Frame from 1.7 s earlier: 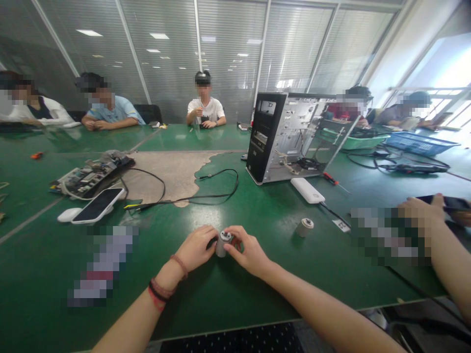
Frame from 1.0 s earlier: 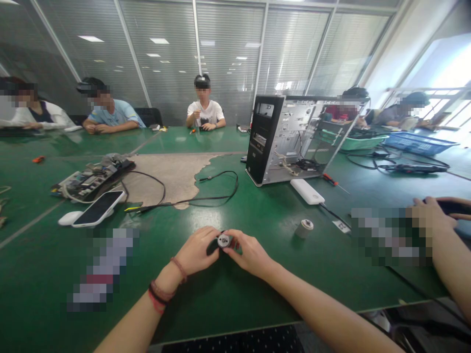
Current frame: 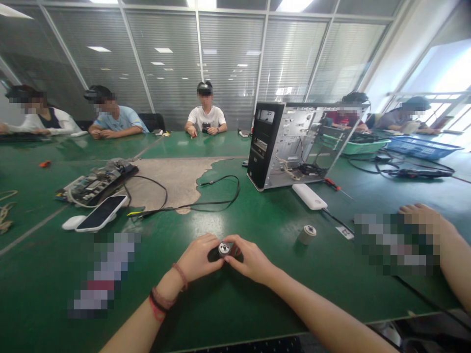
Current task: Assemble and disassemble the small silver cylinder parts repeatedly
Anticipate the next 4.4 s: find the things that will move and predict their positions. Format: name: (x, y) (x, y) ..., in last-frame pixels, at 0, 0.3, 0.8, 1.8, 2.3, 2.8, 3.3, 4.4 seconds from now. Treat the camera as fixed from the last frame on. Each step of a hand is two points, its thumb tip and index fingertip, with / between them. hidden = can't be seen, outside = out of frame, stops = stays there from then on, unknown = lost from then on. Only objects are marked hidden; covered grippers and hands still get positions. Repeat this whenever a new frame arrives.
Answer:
small silver cylinder: (224, 250) (223, 251) (223, 252) (224, 250) (224, 252) (224, 250) (244, 222) (301, 219)
right hand: (228, 260)/(223, 245) (228, 251)/(223, 246) (228, 248)/(223, 247) (235, 256)/(232, 256) (232, 254)/(229, 240) (225, 259)/(223, 244) (246, 227)/(246, 216) (274, 216)/(272, 211)

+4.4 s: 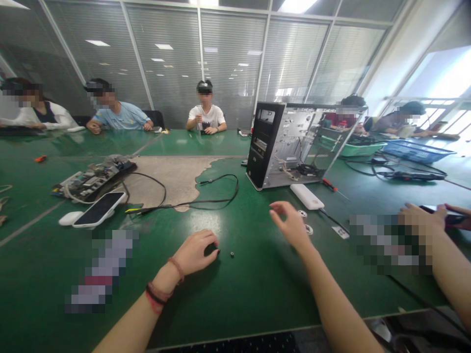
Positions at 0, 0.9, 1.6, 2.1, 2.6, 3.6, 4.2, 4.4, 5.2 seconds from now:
small silver cylinder: (308, 230) (308, 230) (308, 230) (308, 230) (303, 234) (221, 236) (227, 239) stops
tiny metal insert: (232, 254) hidden (303, 210) (302, 213) hidden hidden hidden hidden hidden
left hand: (217, 250)/(219, 250) (215, 246)/(217, 248) (214, 247)/(216, 248) (214, 247)/(215, 248) (215, 248)/(216, 249) (209, 237)/(213, 238) (222, 241)/(222, 235) (223, 243)/(222, 236) (223, 245)/(223, 240)
right hand: (272, 215)/(271, 210) (289, 208)/(288, 206) (305, 213)/(305, 213) (304, 217)/(306, 213) (303, 237)/(308, 223) (227, 230)/(225, 222) (232, 232)/(228, 232) stops

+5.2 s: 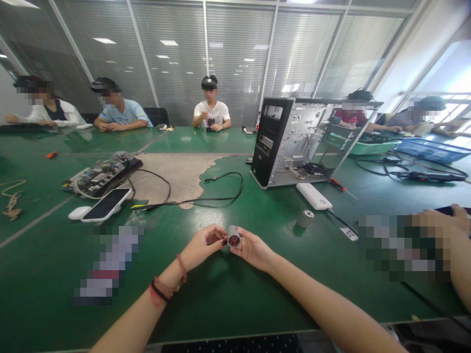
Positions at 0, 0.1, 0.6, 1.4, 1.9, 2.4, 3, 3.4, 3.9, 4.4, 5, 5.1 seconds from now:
small silver cylinder: (233, 236) (234, 237) (232, 238) (229, 246) (229, 245) (230, 243) (229, 244) (228, 244) (228, 247) (229, 248) (227, 244) (227, 244)
left hand: (228, 244)/(227, 238) (228, 244)/(227, 239) (227, 239)/(228, 238) (226, 253)/(229, 244) (227, 251)/(230, 245) (229, 251)/(231, 245) (229, 253)/(235, 239) (230, 252)/(237, 243) (230, 253)/(233, 248) (231, 254)/(232, 251) (229, 252)/(233, 244) (229, 253)/(232, 244)
right hand: (237, 229)/(233, 231) (237, 229)/(232, 233) (236, 235)/(238, 228) (232, 255)/(228, 238) (231, 255)/(229, 233) (233, 254)/(228, 238) (235, 248)/(230, 235) (235, 245)/(231, 240) (234, 245)/(230, 244) (234, 249)/(231, 247) (239, 241)/(237, 242) (239, 246)/(237, 247)

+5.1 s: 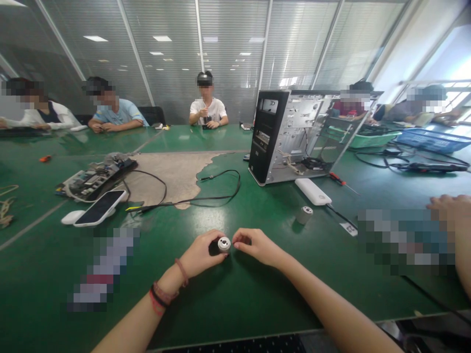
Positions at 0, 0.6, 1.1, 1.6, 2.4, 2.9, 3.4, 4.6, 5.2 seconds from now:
small silver cylinder: (224, 244) (223, 246) (223, 247) (224, 249) (230, 238) (271, 222) (311, 226) stops
tiny metal insert: (233, 245) (235, 252) hidden hidden hidden (235, 253) (235, 253) (313, 201) (314, 219)
left hand: (225, 254)/(228, 244) (223, 256)/(227, 243) (211, 246)/(220, 245) stops
right hand: (235, 246)/(233, 247) (237, 246)/(233, 249) (226, 260)/(219, 241) (225, 260)/(220, 245) (233, 240)/(237, 231) (270, 226)/(274, 216) (308, 226)/(313, 221) (312, 204)/(313, 204) (317, 218)/(316, 218)

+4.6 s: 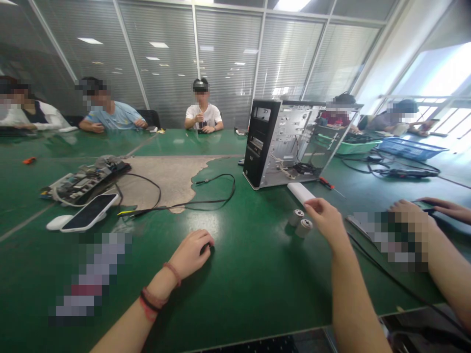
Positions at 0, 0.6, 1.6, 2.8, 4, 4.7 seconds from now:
small silver cylinder: (297, 218) (297, 218) (297, 218) (266, 214) (224, 250) (224, 251)
tiny metal insert: (304, 204) (305, 221) hidden hidden hidden hidden
right hand: (303, 207)/(304, 207) (308, 220)/(307, 220) (309, 214)/(309, 209) (265, 221)/(267, 210) (224, 243)/(225, 235) (226, 239)/(225, 237)

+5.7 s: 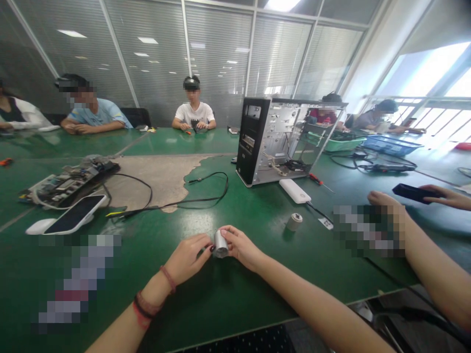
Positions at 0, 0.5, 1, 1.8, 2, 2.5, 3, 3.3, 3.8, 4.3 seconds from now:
small silver cylinder: (221, 243) (224, 239) (225, 237) (214, 242) (212, 243) (210, 241) (212, 246) (213, 247) (213, 247) (210, 244)
tiny metal insert: hidden hidden hidden hidden hidden hidden hidden hidden (215, 236) (218, 249)
left hand: (213, 247)/(213, 253) (205, 242)/(208, 241) (206, 246)/(210, 237) (213, 253)/(212, 240) (210, 252)/(212, 239) (209, 249)/(211, 236) (211, 253)/(216, 242) (211, 254)/(217, 243) (210, 254)/(215, 244) (208, 253)/(211, 242)
right hand: (222, 231)/(221, 232) (225, 227)/(220, 237) (226, 225)/(223, 234) (214, 253)/(213, 234) (214, 253)/(212, 234) (215, 253)/(212, 236) (217, 247)/(212, 245) (217, 247)/(212, 245) (220, 242)/(216, 241) (221, 250)/(218, 248)

